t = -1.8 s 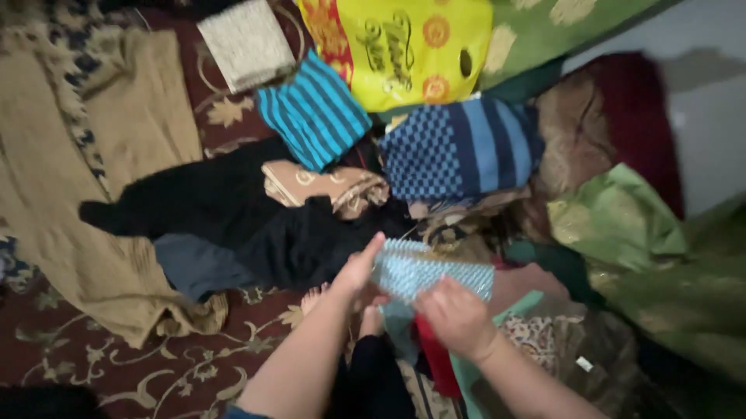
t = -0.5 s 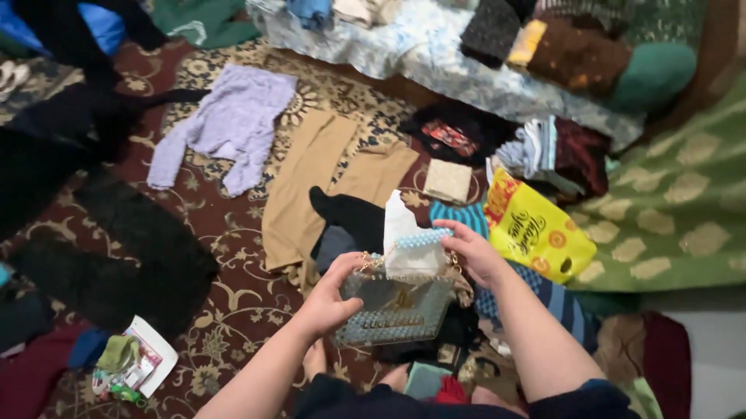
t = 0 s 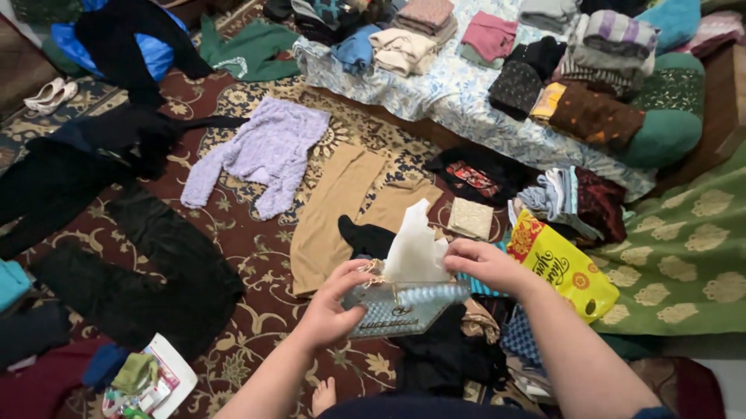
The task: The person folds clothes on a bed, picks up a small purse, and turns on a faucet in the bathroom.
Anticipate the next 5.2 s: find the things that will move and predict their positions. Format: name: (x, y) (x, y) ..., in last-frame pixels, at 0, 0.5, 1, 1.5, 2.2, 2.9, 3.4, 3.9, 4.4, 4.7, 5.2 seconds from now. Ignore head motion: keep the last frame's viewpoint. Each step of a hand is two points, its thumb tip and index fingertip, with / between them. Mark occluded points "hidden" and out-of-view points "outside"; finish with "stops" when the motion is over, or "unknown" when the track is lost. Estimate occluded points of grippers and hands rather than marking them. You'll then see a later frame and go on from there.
clear purse with blue beads and gold chain: (402, 305) (317, 279) (282, 280) (273, 277) (272, 271) (272, 291) (273, 290) (297, 279) (386, 252) (394, 292) (470, 328)
left hand: (360, 306)/(375, 282) (285, 285)/(299, 265) (255, 280)/(266, 260) (254, 273)/(254, 249) (242, 271)/(247, 245) (197, 278)/(205, 252) (197, 278)/(201, 248) (207, 267)/(208, 231) (312, 249)/(317, 208) (347, 282)/(359, 254) (424, 296)/(447, 266)
right hand: (445, 262)/(444, 268) (376, 257)/(357, 254) (281, 287)/(310, 281) (277, 271)/(303, 273) (321, 211)/(309, 197) (318, 270)/(315, 260) (332, 269)/(318, 268) (301, 276)/(283, 285) (375, 310)/(343, 345) (428, 394)/(446, 404) outside

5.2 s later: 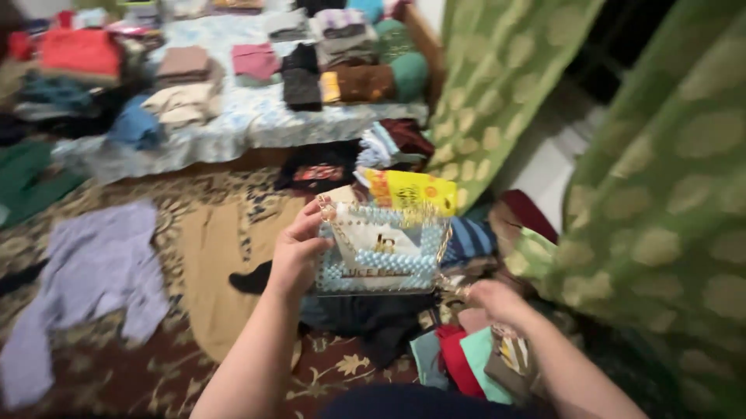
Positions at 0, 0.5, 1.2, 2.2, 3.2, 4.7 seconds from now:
clear purse with blue beads and gold chain: (380, 249) (374, 263) (411, 269) (462, 282) (500, 359) outside
left hand: (332, 245)/(331, 213) (357, 260)/(372, 241) (412, 272)/(426, 252) (446, 272)/(462, 248) (477, 326)/(502, 312) outside
right hand: (472, 293)/(465, 302) (626, 163)/(610, 170) (713, 189)/(676, 195) (496, 258)/(488, 269) (561, 415)/(586, 399) outside

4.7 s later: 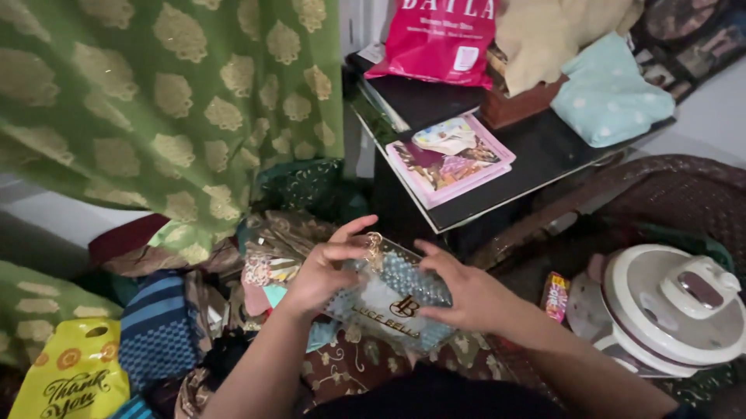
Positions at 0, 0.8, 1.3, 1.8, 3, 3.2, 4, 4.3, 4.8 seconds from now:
clear purse with blue beads and gold chain: (394, 298) (611, 115) (637, 89) (620, 86) (619, 89) (619, 89) (619, 89) hidden hidden
left hand: (366, 283)/(368, 254) (478, 115)/(473, 104) (449, 126)/(447, 120) (428, 152)/(424, 146) (372, 202)/(363, 196) (364, 216)/(353, 205) (311, 336)/(292, 321) outside outside
right hand: (418, 314)/(423, 271) (633, 115)/(642, 124) (643, 83)/(648, 95) (609, 75)/(607, 93) (537, 89)/(544, 84) (482, 101)/(482, 93) (406, 275)/(402, 275) (398, 298)/(393, 297) (355, 386)/(350, 388)

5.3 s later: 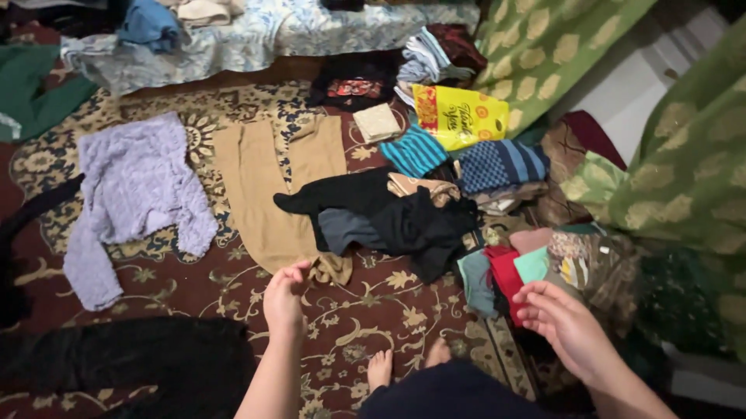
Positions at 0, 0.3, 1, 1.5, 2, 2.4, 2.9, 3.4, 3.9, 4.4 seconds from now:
tan ribbed pants: (270, 192) (270, 192) (270, 192) (270, 192) (270, 192) (270, 192) (270, 209) (254, 193) (244, 182) (286, 213)
left hand: (299, 285)/(300, 282) (277, 297)/(283, 297) (208, 330)/(212, 321) (171, 280)/(172, 276) (237, 295)/(235, 292) (268, 292)/(261, 290) (252, 288)/(249, 285) (261, 275)/(251, 270) (230, 198)/(204, 192) (203, 208)/(204, 199)
right hand: (530, 295)/(522, 294) (491, 258)/(486, 257) (339, 232)/(338, 233) (298, 235)/(299, 240) (321, 263)/(325, 265) (322, 275)/(324, 274) (328, 282)/(327, 284) (297, 253)/(300, 250) (242, 185)/(235, 184) (268, 115)/(241, 113)

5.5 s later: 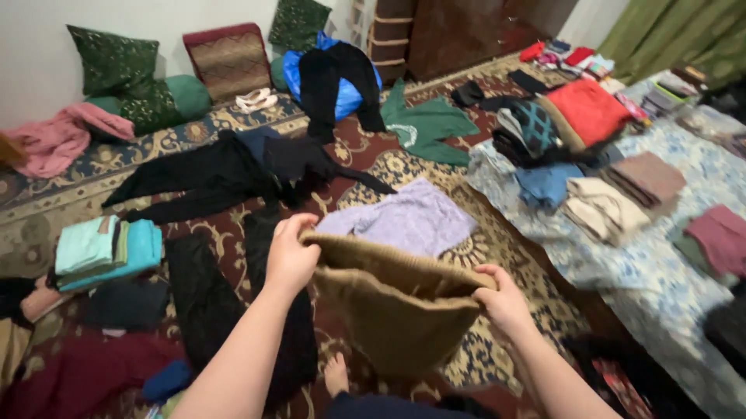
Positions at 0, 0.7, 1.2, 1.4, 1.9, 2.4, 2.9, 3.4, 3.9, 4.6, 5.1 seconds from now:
tan ribbed pants: (396, 303) (339, 245) (361, 239) (365, 243) (369, 220) (380, 198) (402, 174) (394, 146) (404, 108) (431, 63) (435, 42)
left hand: (311, 249)/(313, 221) (253, 232)/(259, 226) (283, 259)/(285, 248) (300, 280)/(299, 268) (311, 269)/(314, 262) (313, 221)/(312, 210) (330, 154)/(331, 146) (323, 88)/(328, 82) (326, 39)/(334, 34) (381, 6)/(386, 3) outside
right hand: (476, 294)/(478, 266) (418, 223)/(418, 230) (419, 195)/(421, 199) (417, 189)/(408, 190) (403, 150)/(393, 155) (434, 128)/(422, 131) (471, 110)/(460, 107) (469, 95)/(463, 89) (471, 63)/(472, 55) (495, 39)/(496, 32) outside

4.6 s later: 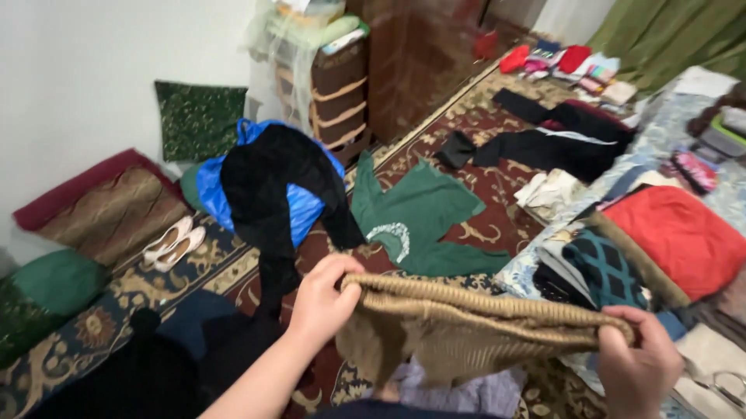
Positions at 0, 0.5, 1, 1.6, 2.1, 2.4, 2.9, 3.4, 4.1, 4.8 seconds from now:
tan ribbed pants: (466, 329) (429, 227) (224, 144) (73, 132) outside outside outside outside outside outside
left hand: (349, 291)/(360, 279) (316, 233)/(324, 219) (149, 216)/(151, 204) (15, 271)/outside outside outside outside outside (2, 266)/outside outside
right hand: (616, 336)/(613, 313) (551, 213)/(546, 195) (321, 95)/(307, 85) (122, 54)/(99, 54) outside outside outside outside (30, 184)/(35, 184) (53, 195)/(57, 200)

